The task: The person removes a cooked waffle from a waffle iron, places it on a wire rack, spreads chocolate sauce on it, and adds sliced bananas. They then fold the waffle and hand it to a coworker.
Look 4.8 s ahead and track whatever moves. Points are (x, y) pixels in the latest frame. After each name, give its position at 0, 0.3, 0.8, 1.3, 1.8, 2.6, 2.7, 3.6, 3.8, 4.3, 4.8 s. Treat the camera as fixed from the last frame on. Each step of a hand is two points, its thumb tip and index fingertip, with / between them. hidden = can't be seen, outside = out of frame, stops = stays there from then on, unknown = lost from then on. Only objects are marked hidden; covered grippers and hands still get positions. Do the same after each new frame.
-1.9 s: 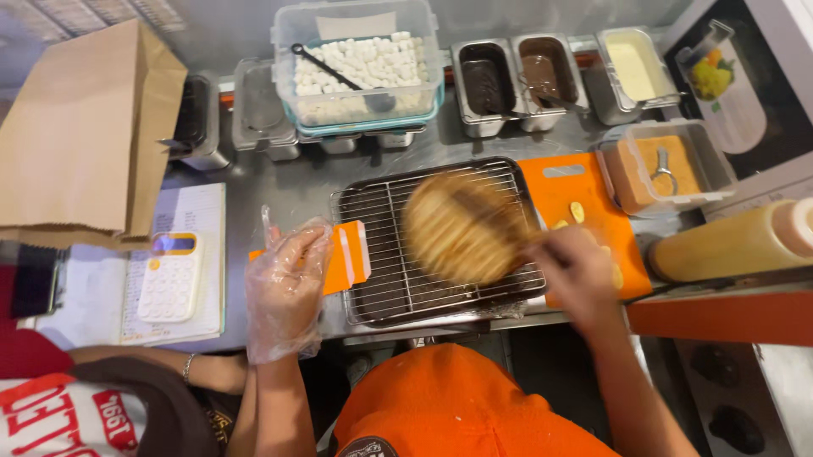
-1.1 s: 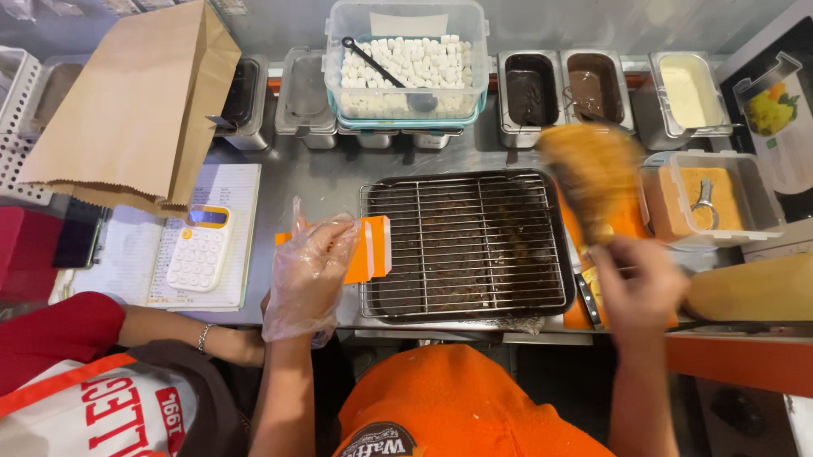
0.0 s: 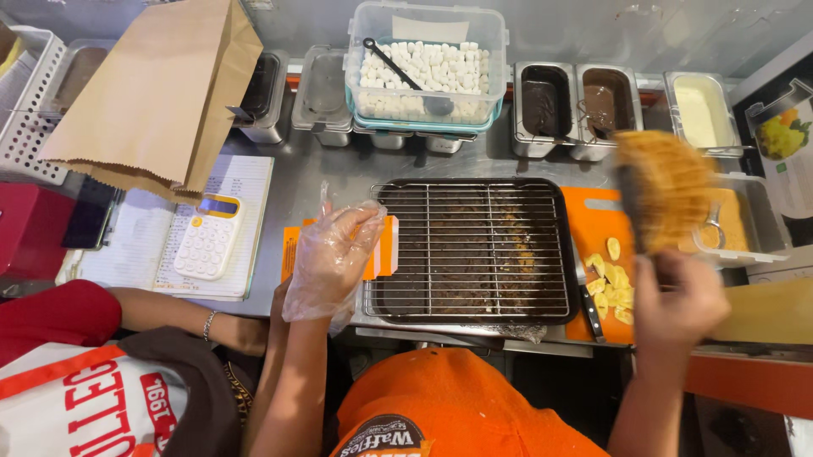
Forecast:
round waffle: (666, 190) (476, 259) (481, 253) (502, 272) (480, 248) (684, 213) (656, 212) (582, 206) (581, 205) (596, 215) (621, 222)
metal tongs: (639, 235) (524, 262) (525, 273) (533, 288) (516, 274) (685, 267) (646, 260) (626, 246) (600, 262) (617, 273) (623, 279)
left hand: (379, 222)/(381, 211) (392, 216)/(396, 204) (467, 221)/(448, 182) (494, 267)/(499, 245) (387, 203)/(390, 187) (398, 230)/(400, 216) (403, 230)/(404, 214) (402, 213)/(403, 198) (327, 203)/(333, 196) (323, 219)/(329, 213) (347, 221)/(351, 216)
right hand: (631, 261)/(645, 261) (547, 287)/(553, 277) (543, 292)/(548, 281) (534, 300)/(539, 283) (541, 290)/(551, 284) (670, 281)/(682, 282) (638, 276)/(650, 279) (617, 268)/(624, 256) (592, 271)/(603, 281) (603, 281)/(612, 283) (613, 286)/(626, 292)

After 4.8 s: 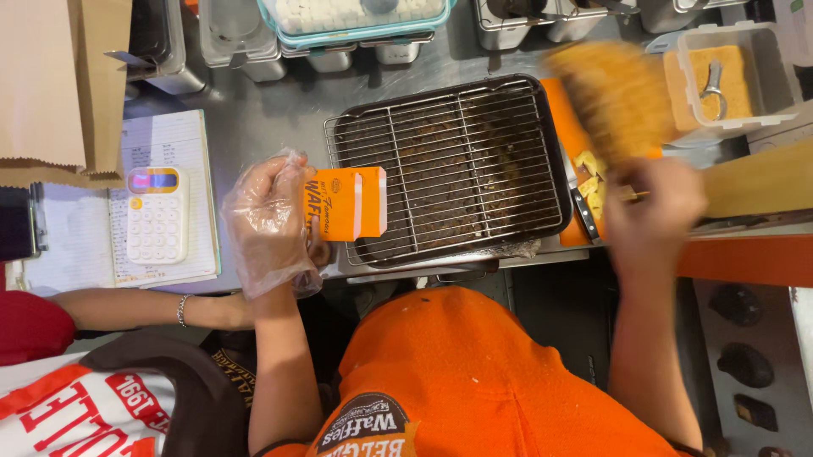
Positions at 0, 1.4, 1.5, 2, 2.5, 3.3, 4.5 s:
round waffle: (612, 104) (519, 168) (622, 100) (626, 104) (483, 180) (627, 96) (484, 188)
metal tongs: (617, 171) (586, 173) (643, 144) (645, 139) (528, 197) (630, 151) (533, 195)
left hand: (295, 167)/(299, 161) (438, 208)/(431, 164) (418, 199)/(403, 158) (391, 197)/(366, 164) (443, 194)/(451, 175) (423, 183)/(429, 171) (418, 193)/(441, 194)
right hand: (608, 181)/(622, 185) (584, 199)/(591, 192) (626, 178)/(637, 176) (635, 175)/(644, 176) (530, 213)/(547, 220) (622, 179)/(636, 183) (556, 213)/(571, 209)

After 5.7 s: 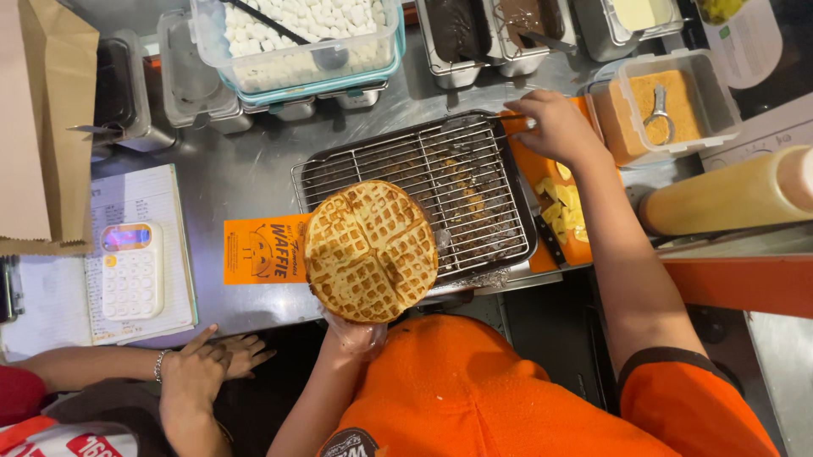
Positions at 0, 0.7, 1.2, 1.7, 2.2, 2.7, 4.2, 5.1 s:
round waffle: (371, 251) (377, 254) (384, 241) (422, 169) (410, 199) (421, 168) (430, 209) (430, 209)
metal tongs: (511, 124) (533, 118) stops
chocolate-coated spreading spatula: (489, 62) (462, 42) (479, 28) (501, 6) (490, 28) (491, 25) (504, 229) (486, 206)
left hand: (385, 295)/(379, 284) (231, 290)/(237, 305) (262, 283)/(260, 290) (393, 207)/(378, 196) (415, 222)/(391, 198) (378, 156)/(400, 148) (403, 154)/(395, 175) (422, 189)/(419, 153)
right hand: (516, 128)/(509, 102) (483, 22)/(485, 23) (503, 17)/(504, 15) outside (512, 21)/(513, 23) (530, 12)/(529, 15) (536, 256)/(536, 241) (517, 230)/(514, 219)

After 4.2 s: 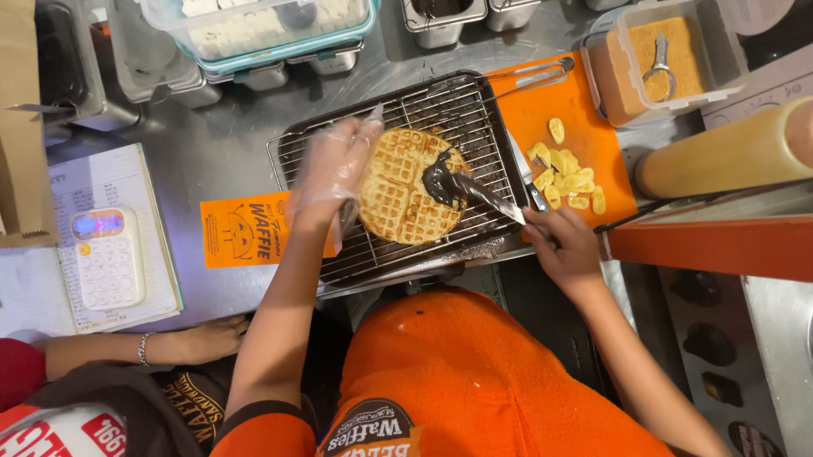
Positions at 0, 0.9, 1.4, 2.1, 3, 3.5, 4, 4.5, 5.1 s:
chocolate-coated spreading spatula: (492, 201) (472, 176) (471, 166) (455, 233) (466, 208) (453, 243) (468, 194) (497, 189) (495, 193)
left hand: (382, 124)/(376, 147) (406, 161)/(401, 123) (405, 157)/(403, 120) (403, 156)/(405, 120) (403, 152)/(401, 113) (405, 157)/(403, 118) stops
right hand: (525, 226)/(524, 212) (505, 201)/(501, 190) (502, 192)/(500, 182) (494, 251)/(489, 239) (500, 234)/(493, 220) (499, 253)/(484, 238) (509, 216)/(495, 202) (527, 212)/(524, 203) (536, 220)/(533, 208)

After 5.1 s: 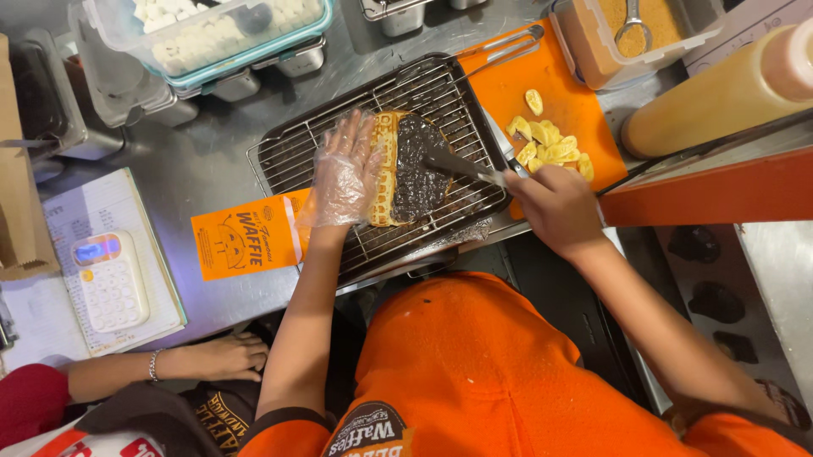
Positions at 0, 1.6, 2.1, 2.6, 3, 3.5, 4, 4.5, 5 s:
black-handled knife: (508, 152) (508, 152) (512, 152) (549, 226) (548, 232) (546, 230) (562, 233) (555, 230) (549, 219)
banana slice: (533, 102) (533, 102) (533, 102) (531, 111) (436, 104) (404, 123) stops
left hand: (379, 152)/(370, 114) (368, 152)/(363, 121) (446, 111)/(445, 104) (530, 107)/(528, 91) (450, 92)/(435, 96) (403, 114)/(401, 109) (491, 106)/(485, 97) (535, 144)/(535, 121) (466, 106)/(449, 99)
right hand: (514, 191)/(509, 179) (553, 51)/(552, 50) (518, 201)/(527, 179) (550, 256)/(554, 241) (556, 277)/(550, 265) (556, 279)/(548, 266) (551, 265)/(540, 254) (547, 264)/(536, 252) (544, 252)/(536, 239)

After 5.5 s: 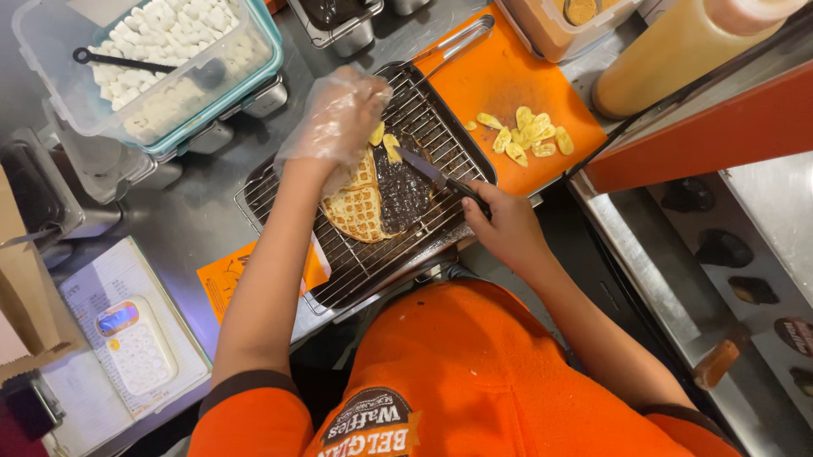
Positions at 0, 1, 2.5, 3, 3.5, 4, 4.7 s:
black-handled knife: (445, 180) (464, 178) (510, 216) (547, 236) (554, 219) (537, 222) (524, 160)
left hand: (386, 97)/(384, 91) (375, 140)/(370, 159) (408, 153)/(396, 153) (464, 135)/(459, 136) (502, 138)/(505, 138) (382, 172)/(382, 181) (485, 118)/(489, 112)
right hand: (466, 201)/(463, 188) (483, 200)/(482, 188) (534, 244)/(524, 232) (558, 258)/(548, 249) (567, 248)/(555, 239) (554, 249)/(542, 239) (539, 184)/(527, 184)

